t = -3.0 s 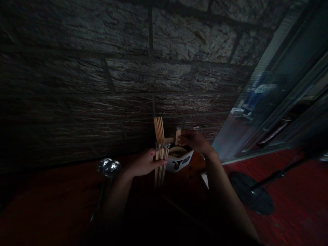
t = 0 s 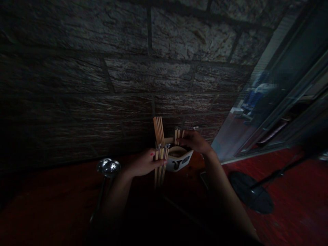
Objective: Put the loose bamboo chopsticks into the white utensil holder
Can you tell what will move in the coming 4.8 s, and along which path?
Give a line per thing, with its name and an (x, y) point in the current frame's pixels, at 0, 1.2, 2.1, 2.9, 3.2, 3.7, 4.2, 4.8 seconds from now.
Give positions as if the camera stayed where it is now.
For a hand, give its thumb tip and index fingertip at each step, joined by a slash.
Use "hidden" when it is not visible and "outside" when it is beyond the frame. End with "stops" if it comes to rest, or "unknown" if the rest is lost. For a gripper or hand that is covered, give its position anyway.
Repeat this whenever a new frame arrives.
right hand: (178, 140)/(178, 141) (179, 139)/(179, 139) (182, 138)/(182, 140) (182, 138)/(182, 138) (180, 140)/(185, 142) (181, 140)/(182, 142) stops

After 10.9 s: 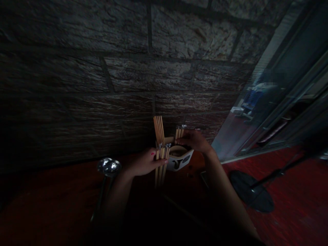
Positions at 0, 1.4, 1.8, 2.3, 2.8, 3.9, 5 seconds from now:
pair of metal-capped bamboo chopsticks: hidden hidden hidden hidden (166, 164) (202, 130) (184, 137)
right hand: (177, 141)/(177, 140) (178, 142)/(176, 139) (179, 142)/(178, 140) (180, 149)/(180, 152) (170, 154)/(167, 154) (213, 119)/(212, 116) (188, 135)/(185, 137)

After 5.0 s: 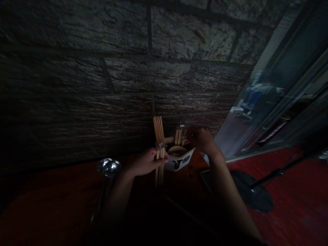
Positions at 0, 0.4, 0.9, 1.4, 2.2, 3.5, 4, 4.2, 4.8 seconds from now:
right hand: (188, 135)/(184, 137) (187, 136)/(183, 136) (179, 141)/(178, 133) (179, 140)/(179, 138) (181, 140)/(181, 138) (184, 141)/(184, 141) (188, 140)/(185, 141) stops

